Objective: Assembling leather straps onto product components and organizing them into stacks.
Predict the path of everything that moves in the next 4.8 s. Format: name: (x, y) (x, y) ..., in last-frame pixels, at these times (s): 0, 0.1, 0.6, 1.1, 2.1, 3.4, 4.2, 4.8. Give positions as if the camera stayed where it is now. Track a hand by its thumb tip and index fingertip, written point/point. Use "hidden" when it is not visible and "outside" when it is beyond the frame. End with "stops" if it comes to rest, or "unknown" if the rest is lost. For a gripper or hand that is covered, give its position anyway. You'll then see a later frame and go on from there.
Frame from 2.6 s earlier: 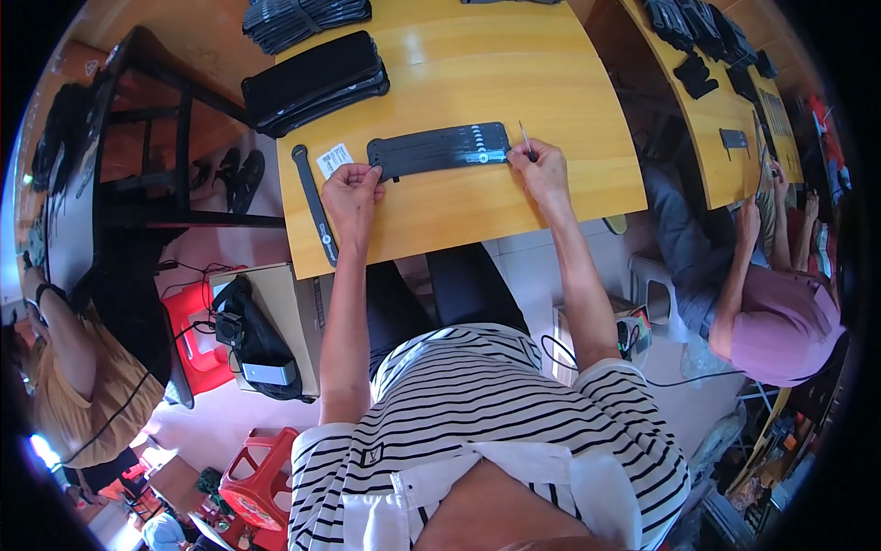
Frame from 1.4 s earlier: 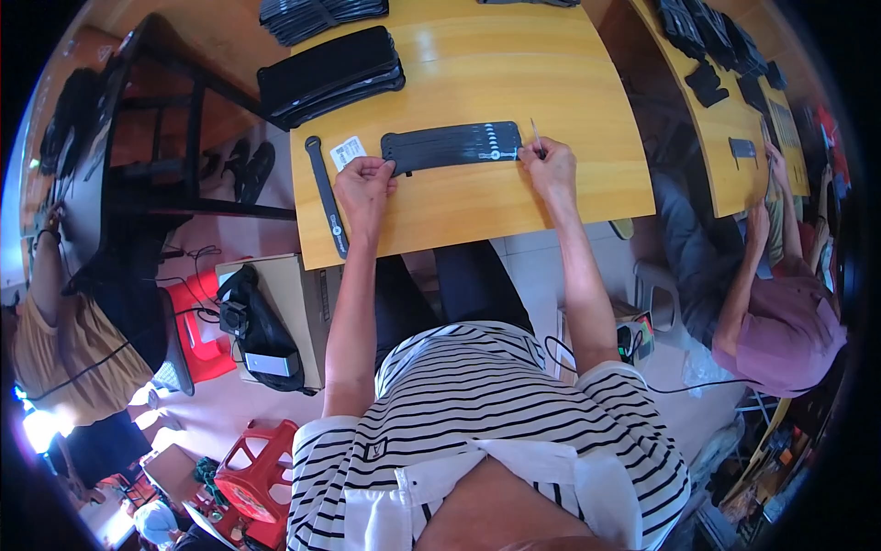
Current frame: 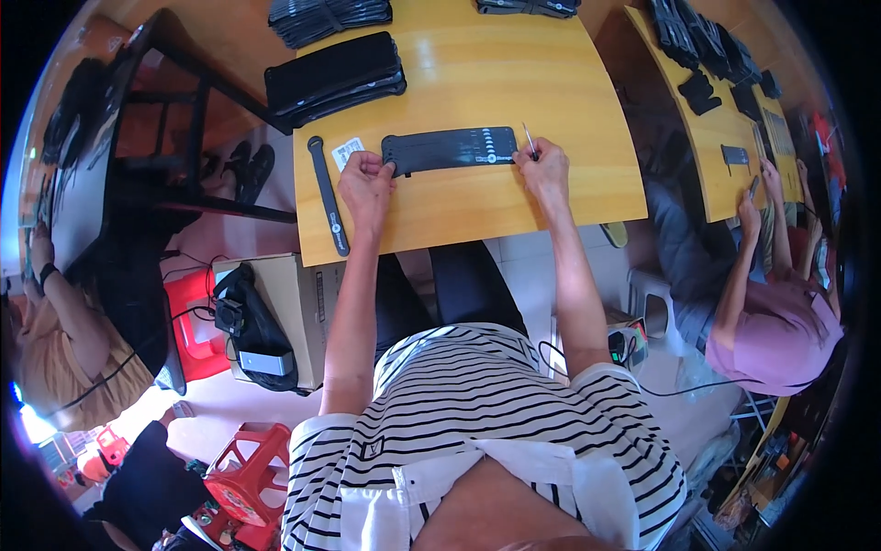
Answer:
small orange-handled screwdriver: (533, 147) (535, 148) (538, 200) (434, 270) (431, 255) hidden hidden hidden
thin bunch of black straps: (328, 196) (328, 196) (324, 189) (356, 196) (335, 208) (350, 279) (324, 222) (356, 194)
left hand: (389, 162)/(381, 162) (387, 162)/(379, 161) (341, 229)/(319, 222) (393, 233)/(394, 225) (390, 226)/(393, 219) (405, 209)/(395, 210) (398, 210)/(388, 209) (383, 200)/(399, 220)
right hand: (518, 153)/(524, 158) (517, 153)/(524, 159) (521, 191)/(523, 194) (407, 253)/(409, 243) (438, 262)/(413, 229) (443, 232)/(422, 198) (434, 224)/(420, 204) (443, 245)/(411, 230)

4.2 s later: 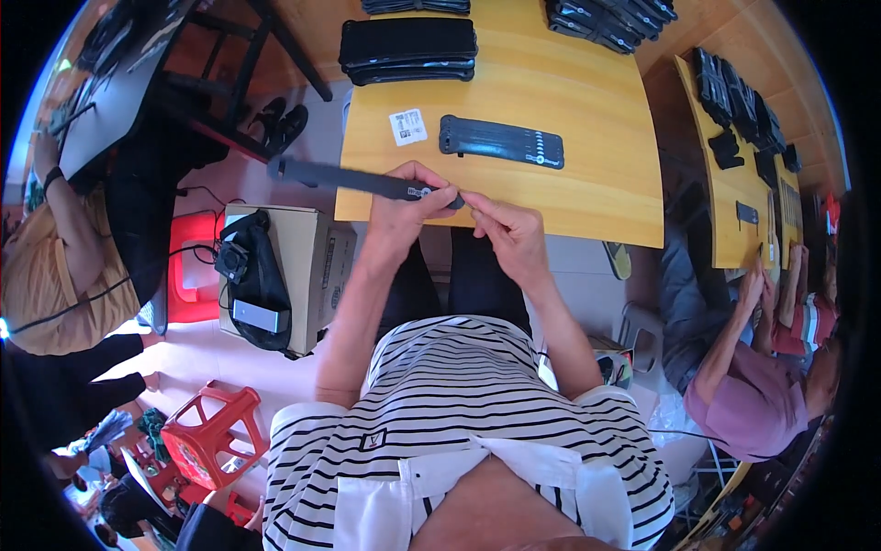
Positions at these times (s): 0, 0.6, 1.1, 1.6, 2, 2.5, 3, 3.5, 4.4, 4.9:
small orange-handled screwdriver: hidden hidden (466, 235) (485, 237) (500, 239) (520, 241) (601, 173) (703, 114) (516, 282) (564, 242)
thin bunch of black straps: (366, 182) (407, 162) (418, 175) (419, 196) (469, 210) (499, 207) (518, 191) (400, 170) (386, 146) (386, 146)
black strap with white logo: hidden hidden hidden hidden hidden hidden (585, 146) (684, 77) (453, 227) (474, 212)
left hand: (449, 185)/(438, 183) (438, 172)/(446, 196) (444, 228)/(435, 237) (428, 231)/(424, 251) (465, 239)/(457, 261) (496, 222)/(486, 256) (469, 212)/(465, 252) (346, 231)/(356, 266) (440, 198)/(466, 211) (434, 192)/(452, 193)
right hand: (477, 209)/(470, 186) (484, 231)/(459, 208) (471, 240)/(452, 217) (463, 245)/(442, 233) (479, 242)/(483, 259) (508, 217)/(515, 243) (624, 121)/(630, 148) (732, 97)/(730, 109) (524, 260)/(517, 247) (543, 230)/(536, 236)

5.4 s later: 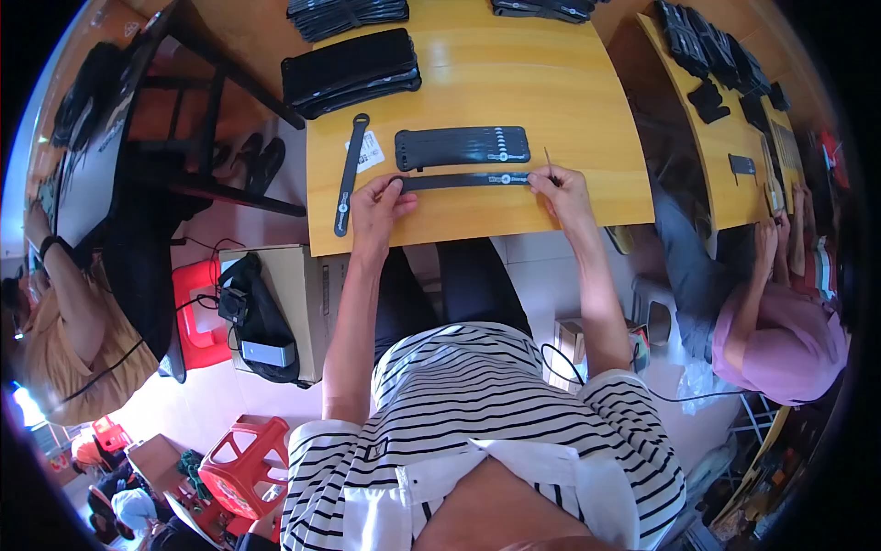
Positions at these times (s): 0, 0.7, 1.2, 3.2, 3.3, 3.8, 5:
small orange-handled screwdriver: (553, 176) (551, 159) (551, 159) (550, 159) (549, 159) (548, 155) (538, 145)
black strap with white logo: (464, 180) (465, 163) stops
left hand: (399, 179)/(407, 175) (404, 162)/(400, 164) stops
right hand: (531, 177)/(530, 184) (530, 160)/(535, 166) (529, 160)/(534, 166) (529, 158)/(537, 166) (529, 157)/(537, 165) (529, 157)/(538, 164) (516, 152)/(539, 143)

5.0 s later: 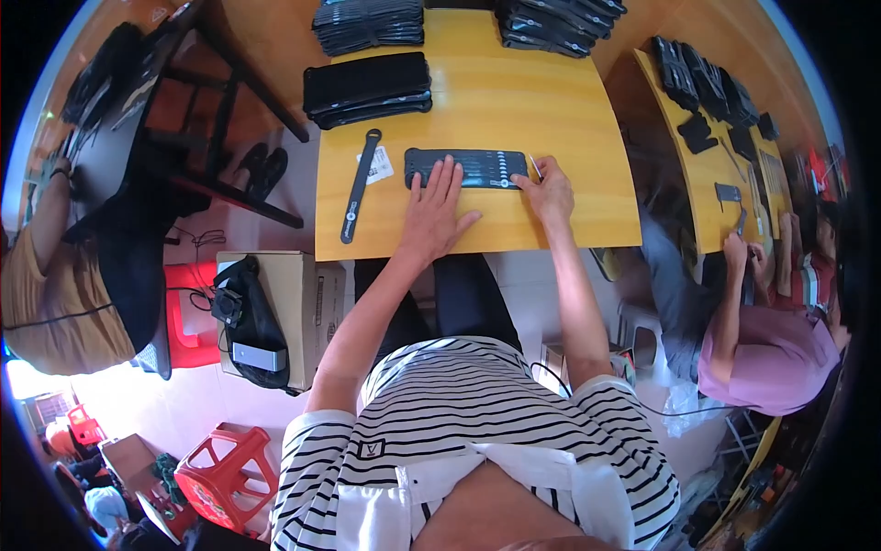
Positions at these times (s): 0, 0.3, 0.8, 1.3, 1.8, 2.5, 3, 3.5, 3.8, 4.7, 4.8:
small orange-handled screwdriver: (537, 171) (552, 174) (543, 218) (458, 270) (466, 283) (443, 270) hidden hidden hidden hidden hidden
thin bunch of black straps: (361, 185) (361, 185) (344, 201) (395, 210) (368, 222) (345, 226) (336, 237) (346, 262) (347, 264) (349, 271) (350, 271)
right hand: (516, 176)/(538, 169) (534, 174)/(548, 169) (525, 212)/(523, 211) (432, 265)/(439, 254) (455, 261)/(435, 242) (449, 278)/(426, 246) (451, 275)/(424, 239) (448, 265)/(429, 229) (447, 259)/(429, 225) (447, 252)/(433, 218) (448, 252)/(434, 217)

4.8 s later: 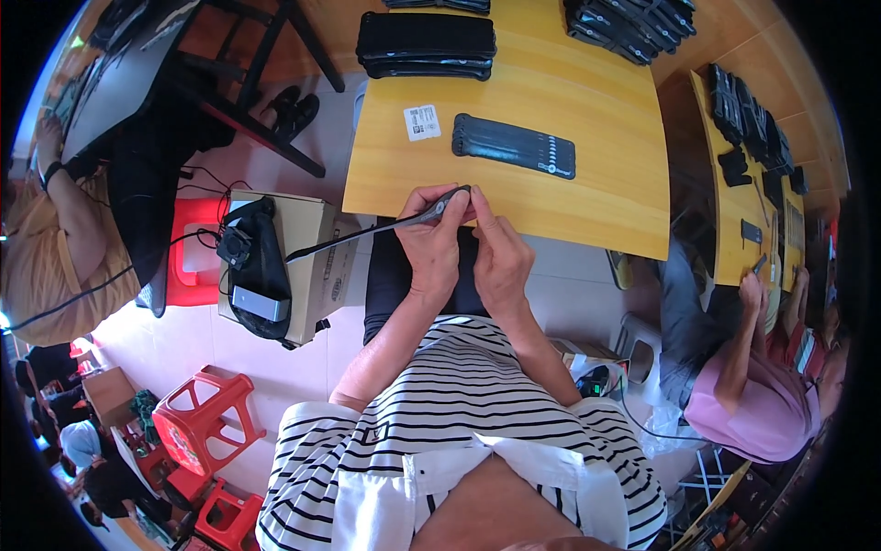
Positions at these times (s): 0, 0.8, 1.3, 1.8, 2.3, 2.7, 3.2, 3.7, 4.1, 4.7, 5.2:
small orange-handled screwdriver: hidden hidden hidden hidden (484, 229) (489, 233) (501, 255) (493, 263) (492, 217) (537, 170) (588, 156)
thin bunch of black straps: (380, 229) (382, 166) (381, 172) (393, 167) (397, 162) (402, 160) (413, 155) (450, 186) (440, 175) (504, 165) (530, 162)
left hand: (462, 194)/(452, 189) (462, 189)/(455, 186) (452, 207)/(446, 202) (448, 218)/(442, 215) (463, 221)/(442, 229) (460, 219)/(443, 221) (466, 215)/(445, 228) (459, 214)/(444, 231) (464, 197)/(450, 223) (510, 168)/(505, 201) (508, 165)/(499, 207)
right hand: (484, 227)/(479, 188) (503, 214)/(478, 189) (473, 235)/(460, 212) (472, 238)/(455, 221) (479, 234)/(465, 207) (486, 229)/(466, 205) (485, 228)/(462, 212) (489, 234)/(465, 225) (471, 215)/(474, 219) (527, 158)/(532, 181) (594, 99)/(601, 125)

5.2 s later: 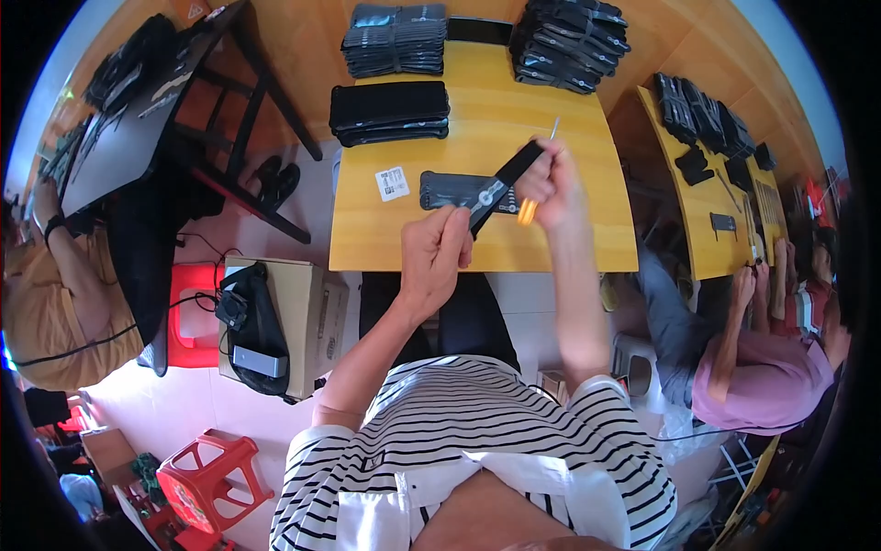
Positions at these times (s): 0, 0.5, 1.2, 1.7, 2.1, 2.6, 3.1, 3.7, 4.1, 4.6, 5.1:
small orange-handled screwdriver: (535, 190) (596, 61) (589, 161) (561, 286) (545, 268) (555, 258) (553, 226) (551, 216) stops
thin bunch of black straps: (485, 205) (473, 188) (375, 210) stops
black strap with white logo: (520, 163) (566, 72) (560, 121) (475, 290) (457, 276) (470, 249) (478, 218) stops
left hand: (461, 210)/(461, 247) (413, 248)/(421, 281) (358, 250)/(379, 266) (422, 307)/(456, 291) (425, 273)/(426, 261) (415, 241)/(418, 242) (419, 210)/(419, 212) stops
right hand: (534, 139)/(543, 160) (618, 29)/(625, 46) (614, 145)/(614, 136) (535, 290)/(527, 281) (519, 281)/(516, 269) (532, 253)/(534, 251) (533, 219)/(533, 220) stops

